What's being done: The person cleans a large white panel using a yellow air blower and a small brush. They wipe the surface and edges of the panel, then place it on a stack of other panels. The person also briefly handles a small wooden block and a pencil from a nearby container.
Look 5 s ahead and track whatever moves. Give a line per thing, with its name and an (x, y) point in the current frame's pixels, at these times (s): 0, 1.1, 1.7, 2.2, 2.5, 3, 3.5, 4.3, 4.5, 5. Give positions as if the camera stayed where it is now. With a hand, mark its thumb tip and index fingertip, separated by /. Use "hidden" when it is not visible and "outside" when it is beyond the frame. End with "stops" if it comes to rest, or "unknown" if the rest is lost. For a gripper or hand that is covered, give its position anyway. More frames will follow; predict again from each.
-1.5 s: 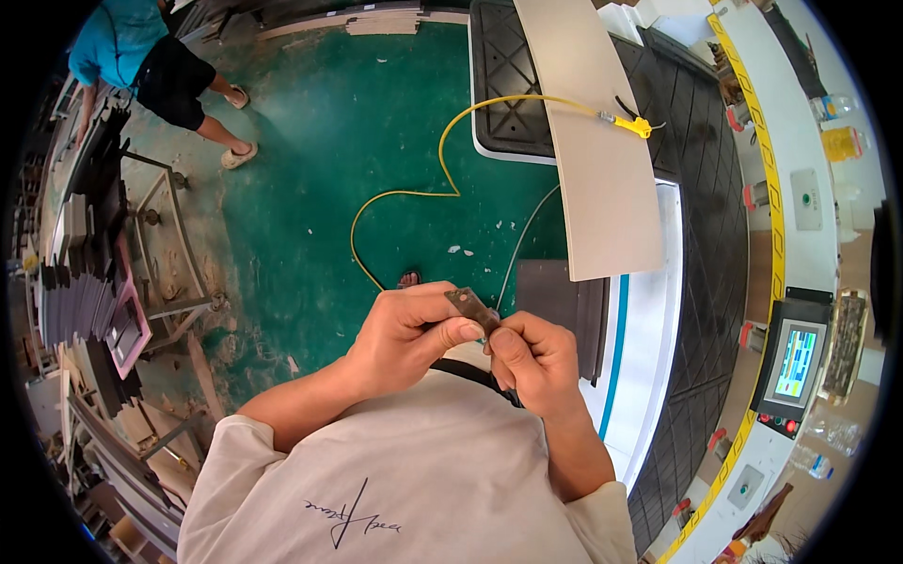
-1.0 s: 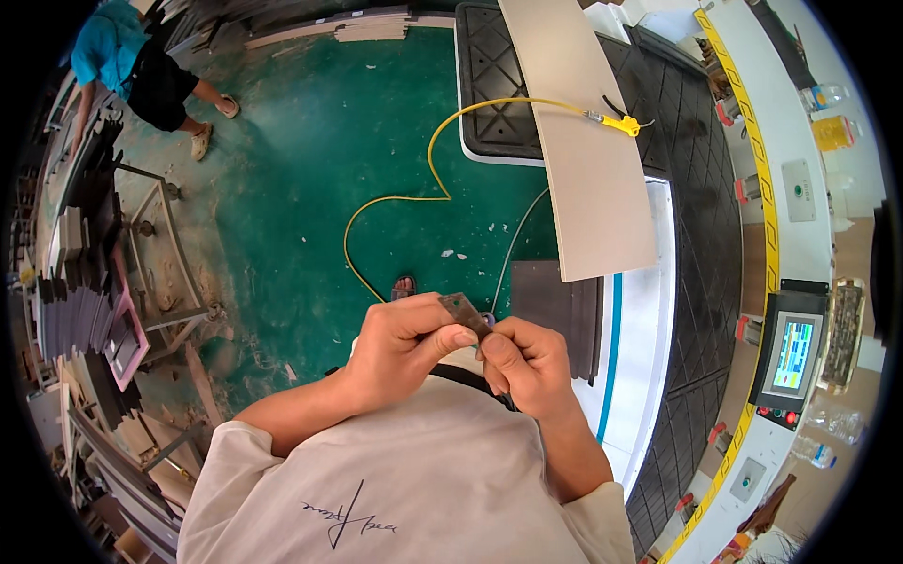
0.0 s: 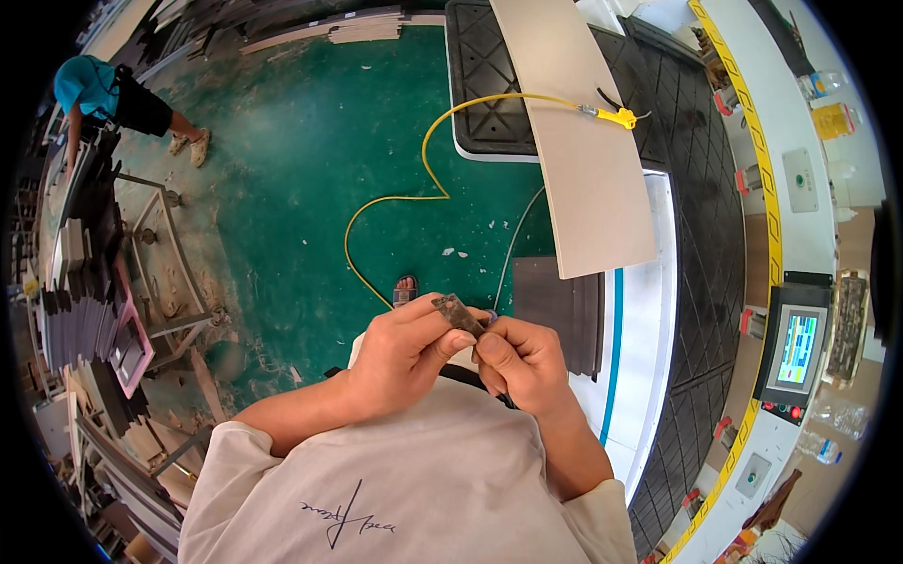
wide rusty metal blade: (460, 314) (715, 341) (845, 254) (843, 259) stops
left hand: (478, 333)/(476, 325) (550, 320)/(553, 316) (581, 287)/(593, 250) (573, 288)/(596, 265) (584, 268)/(595, 252) (722, 360)/(738, 331) (753, 315)/(753, 313) (828, 319)/(834, 321) (828, 320)/(836, 326) (827, 337)/(830, 332)
right hand: (484, 333)/(479, 361) (717, 361)/(721, 361) (847, 268)/(848, 263) (821, 230)/(821, 232) (831, 219)/(838, 215) (723, 359)/(724, 348) (730, 364)/(725, 358) (663, 360)/(657, 357) (669, 363)/(664, 362) (680, 365)/(676, 364)

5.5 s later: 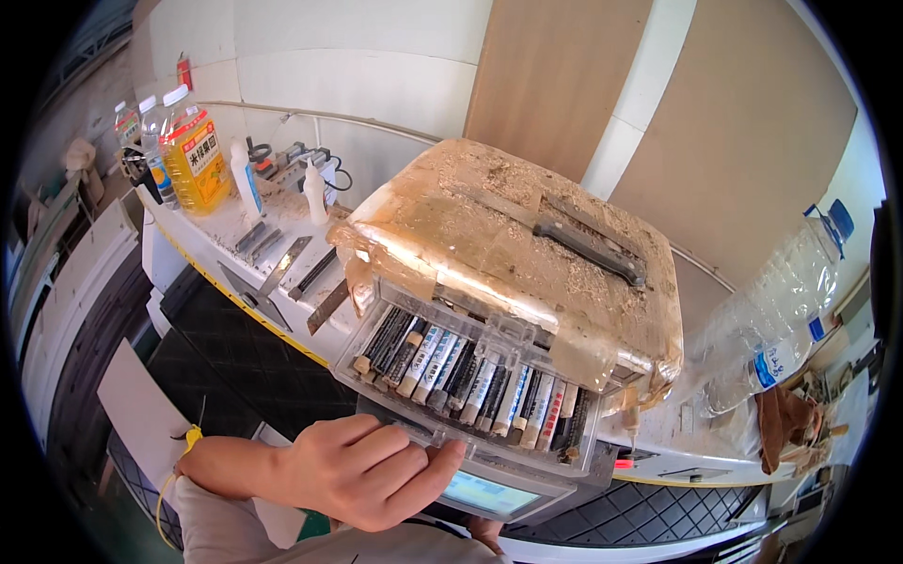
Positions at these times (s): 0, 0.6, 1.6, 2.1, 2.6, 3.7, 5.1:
beige touch-up pencil: hidden hidden hidden hidden hidden (564, 400) (284, 499)
clear plastic drawer of pencils: (468, 388) (595, 437) stops
left hand: (415, 457)/(452, 442) (430, 426)/(459, 414) (502, 443)/(538, 430) (521, 440)/(543, 425) (490, 423)/(527, 411) (516, 426)/(521, 412) (293, 504)/(282, 484)
right hand: (473, 501)/(477, 495) (464, 511)/(469, 503) (471, 503)/(468, 505) (474, 505)/(467, 506) (475, 502)/(465, 513) (476, 499)/(475, 501) (490, 492)/(486, 495)

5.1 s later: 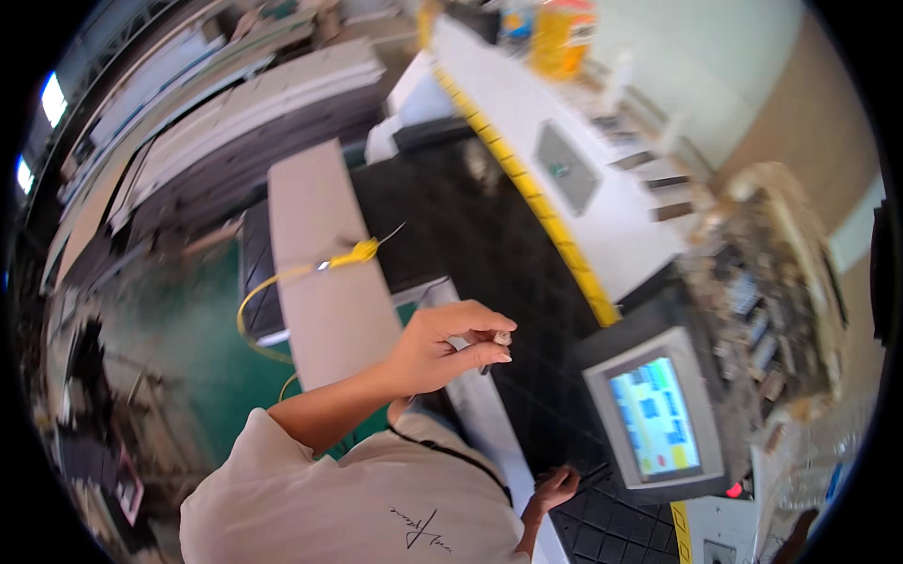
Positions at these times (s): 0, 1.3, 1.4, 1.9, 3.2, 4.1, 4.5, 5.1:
large white panel: (329, 275) (329, 275) (329, 275) (329, 275) (303, 245) (300, 250) (282, 213) (305, 204)
thin metal scraper blade: (593, 474) (422, 423) (421, 424) hidden (404, 374) (288, 370) (275, 228) (344, 147)
beige touch-up pencil: (497, 345) (411, 425) (411, 426) (363, 398) (295, 314) (226, 288) (185, 231) (259, 186)
left hand: (500, 355)/(511, 330) (412, 436)/(410, 418) (411, 438)/(409, 421) (375, 409)/(376, 401) (301, 312)/(299, 309) (227, 289)/(230, 287) (190, 229)/(192, 232) (266, 184)/(268, 185)
right hand: (569, 466)/(562, 467) (421, 430)/(429, 422) (420, 433)/(428, 425) (425, 426)/(423, 431) (413, 352)/(410, 364) (299, 356)/(298, 362) (275, 221)/(279, 226) (340, 147)/(343, 150)

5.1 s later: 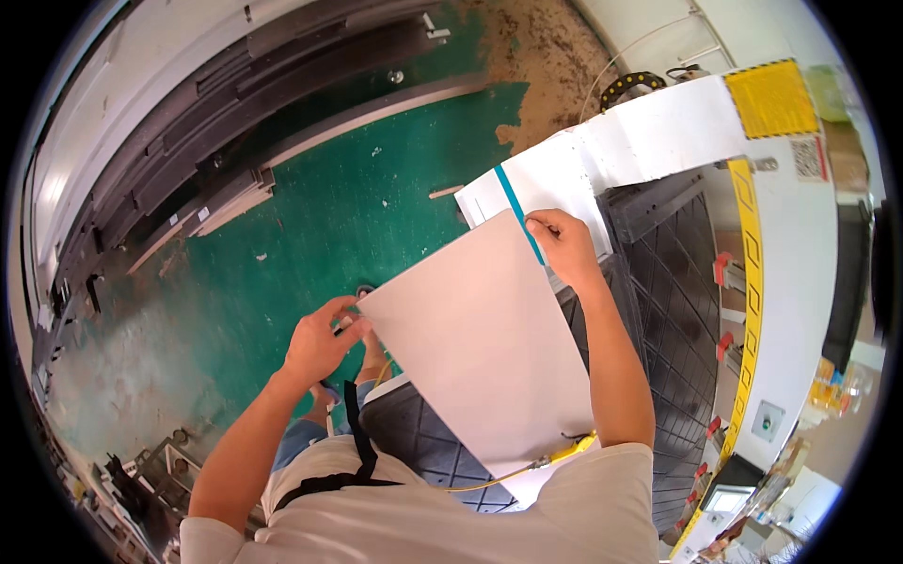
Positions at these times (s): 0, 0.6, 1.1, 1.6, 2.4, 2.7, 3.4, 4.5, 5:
large white panel: (501, 374) (490, 371) (488, 375) (488, 379) (481, 376) (483, 371) (511, 384) stops
thin metal scraper blade: (539, 227) (519, 221) (519, 216) (512, 212) (472, 239) (523, 194) hidden (783, 473) (798, 424)
beige touch-up pencil: (340, 324) (349, 329) (348, 326) (349, 325) (352, 319) (352, 318) (248, 363) hidden hidden
left hand: (366, 328)/(352, 306) (375, 329)/(358, 309) (376, 327)/(360, 310) (378, 324)/(362, 307) (379, 321)/(364, 306) (379, 320)/(363, 304) (262, 367)/(260, 355) (750, 502)/(760, 493) (799, 410)/(804, 411)
right hand: (533, 228)/(531, 226) (518, 216)/(517, 220) (517, 212)/(519, 217) (519, 213)/(519, 213) (489, 250)/(488, 240) (529, 212)/(527, 207) (395, 296)/(395, 294) (771, 483)/(776, 481) (789, 429)/(797, 428)

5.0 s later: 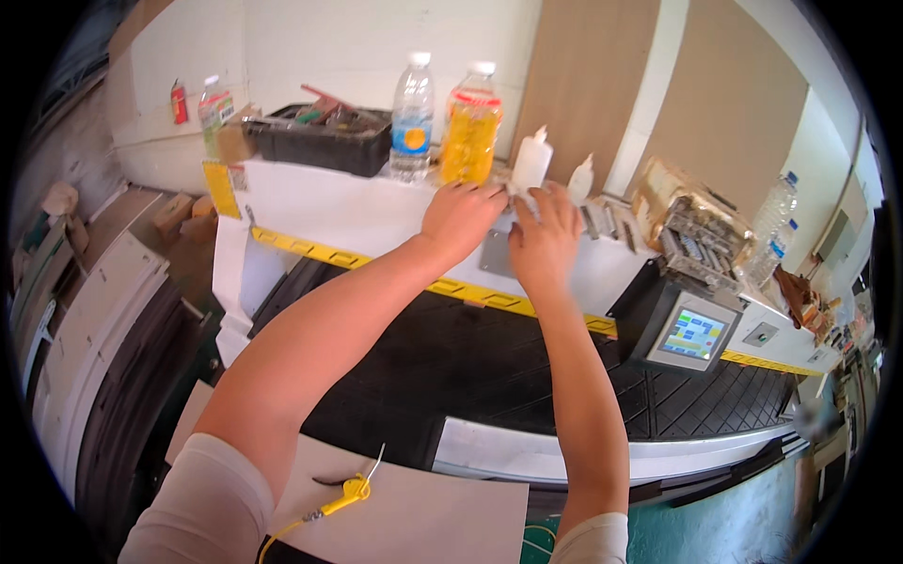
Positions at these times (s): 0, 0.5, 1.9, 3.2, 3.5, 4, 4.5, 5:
large white panel: (360, 508) (360, 508) (352, 485) (331, 493) (329, 492) (332, 490) (379, 536) outside
yellow air blower gun: (350, 495) (350, 495) outside (254, 563) (398, 560) (500, 481) outside hidden
left hand: (493, 209)/(503, 198) (305, 505)/(293, 499) (210, 475)/(229, 472) (202, 424)/(200, 422) (171, 449)/(159, 434) (162, 448)/(166, 459) (205, 396)/(212, 394) outside
right hand: (525, 227)/(522, 209) (352, 518)/(360, 511) outside outside outside (483, 497)/(487, 495) outside unknown

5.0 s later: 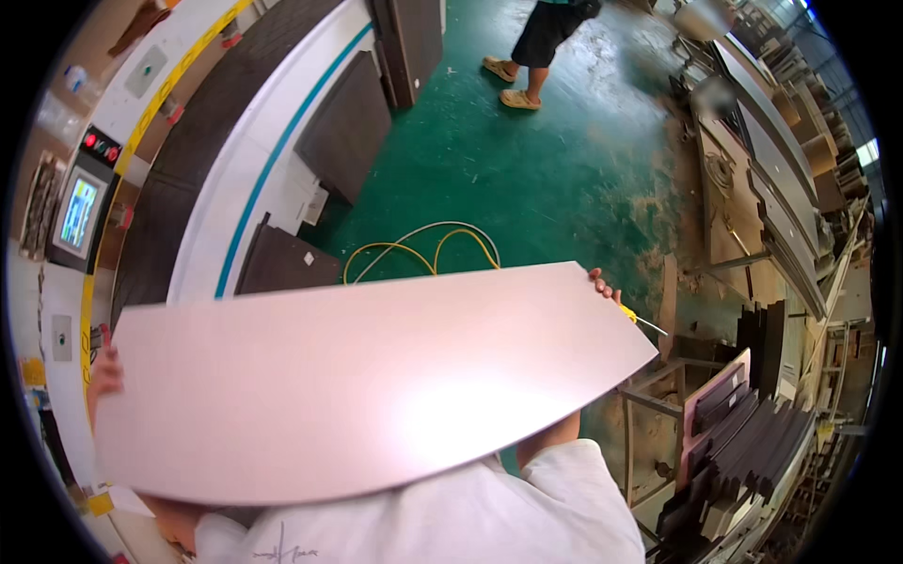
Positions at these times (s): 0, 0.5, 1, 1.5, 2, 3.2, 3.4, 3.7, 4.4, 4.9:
large white panel: (381, 388) (391, 242) (408, 60) (474, 83) (485, 74) (441, 42) (475, 27) (476, 19) outside outside
yellow air blower gun: (628, 313) (606, 238) (588, 190) (590, 120) (586, 80) (539, 102) (521, 81) (497, 50) outside outside
left hand: (112, 360)/(115, 354) (230, 137)/(232, 130) outside (278, 39)/(262, 60) (266, 88)/(259, 112) outside outside outside outside outside
right hand: (622, 286)/(613, 290) (654, 269)/(645, 262) (588, 179)/(576, 176) (579, 121)/(572, 121) (579, 84)/(571, 83) (531, 97)/(510, 100) (508, 77)/(496, 78) (484, 47)/(471, 54) (502, 0)/(490, 4) outside

